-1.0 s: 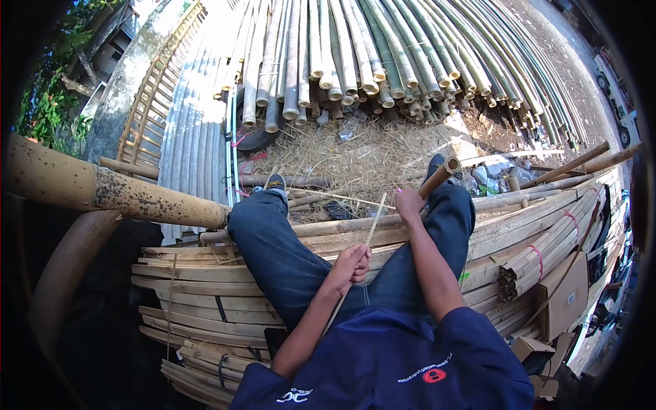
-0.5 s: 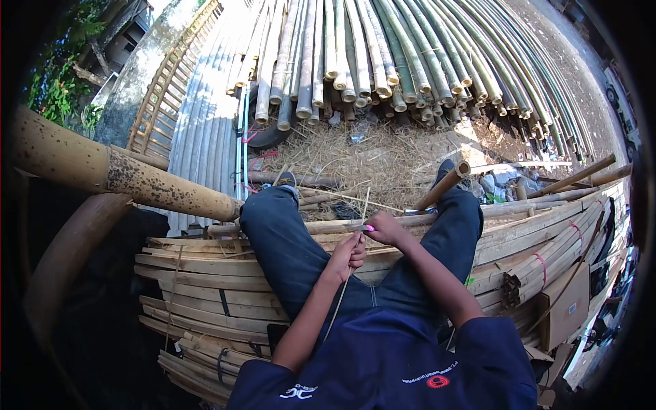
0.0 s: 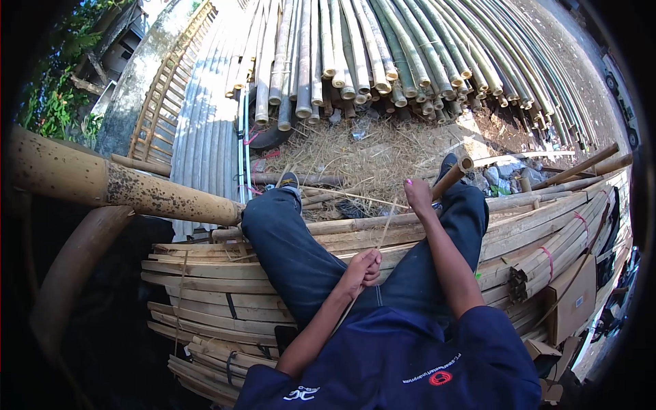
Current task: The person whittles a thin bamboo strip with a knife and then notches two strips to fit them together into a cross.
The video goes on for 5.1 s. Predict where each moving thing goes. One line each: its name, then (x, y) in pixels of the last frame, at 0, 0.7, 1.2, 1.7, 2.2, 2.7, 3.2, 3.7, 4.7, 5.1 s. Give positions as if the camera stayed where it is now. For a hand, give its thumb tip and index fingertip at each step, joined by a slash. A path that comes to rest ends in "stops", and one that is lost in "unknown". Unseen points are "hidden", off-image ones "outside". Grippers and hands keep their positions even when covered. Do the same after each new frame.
thin bamboo strip: (369, 270) (355, 265) (353, 257) (357, 263) (367, 265) (356, 269) (377, 268) (360, 270) (356, 254) (362, 256)
knife with pink handle: (407, 180) (364, 235) (366, 214) (391, 189) (394, 192) (370, 216) (405, 179) (387, 183) (387, 204) (388, 203)
left hand: (376, 250)/(377, 262) (357, 234)/(361, 238) (351, 229)/(357, 234) (366, 226)/(373, 236) (376, 252)/(374, 253) (363, 236)/(367, 244) (379, 251)/(382, 262) (375, 229)/(379, 239) (367, 221)/(370, 226) (374, 227)/(372, 229)
right hand: (404, 182)/(407, 188) (364, 236)/(371, 234) (371, 211)/(376, 211) (385, 193)/(394, 201) (393, 189)/(398, 194) (371, 218)/(378, 218) (400, 180)/(403, 187) (380, 188)/(386, 201) (382, 204)/(392, 209) (389, 205)/(394, 208)

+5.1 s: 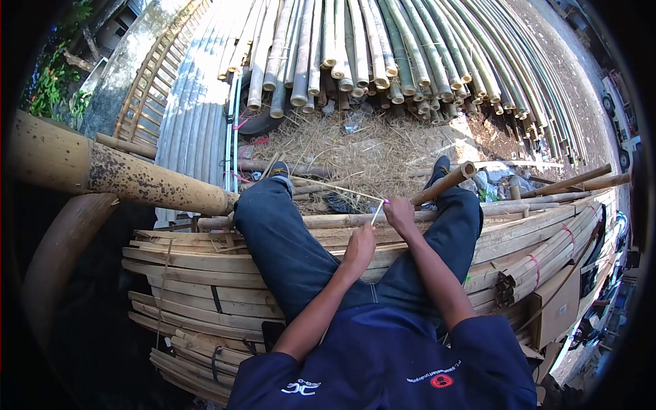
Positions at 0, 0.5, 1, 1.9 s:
thin bamboo strip: (359, 254) (357, 253) (358, 258) (359, 268)
knife with pink handle: (385, 201) (372, 212) (398, 186) (397, 185)
right hand: (386, 203)/(391, 206) (373, 213)/(379, 213) (396, 187)/(398, 194) (392, 187)/(396, 193)

